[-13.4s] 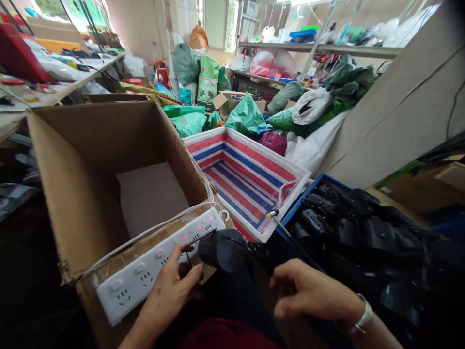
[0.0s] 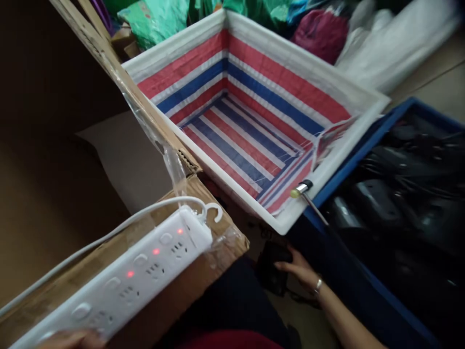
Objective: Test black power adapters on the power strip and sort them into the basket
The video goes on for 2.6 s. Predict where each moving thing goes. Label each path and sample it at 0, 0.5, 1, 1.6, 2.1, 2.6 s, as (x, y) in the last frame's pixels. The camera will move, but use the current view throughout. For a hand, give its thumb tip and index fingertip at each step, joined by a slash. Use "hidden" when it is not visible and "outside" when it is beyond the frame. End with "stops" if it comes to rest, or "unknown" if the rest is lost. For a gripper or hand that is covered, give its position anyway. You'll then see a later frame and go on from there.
black corded power adapter: (272, 267) (260, 282) (229, 277) (197, 293) (108, 281) (147, 253)
right hand: (276, 261)/(273, 244) outside/(333, 318) outside/(276, 309) (254, 328)/(260, 296) (158, 325)/(175, 290) (139, 310)/(147, 285)

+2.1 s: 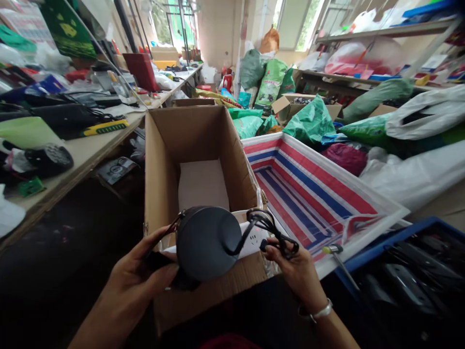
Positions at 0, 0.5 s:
black corded power adapter: (206, 243) (226, 239)
left hand: (179, 260)/(172, 229) (189, 249)/(183, 224)
right hand: (268, 246)/(267, 244) (258, 240)/(260, 233)

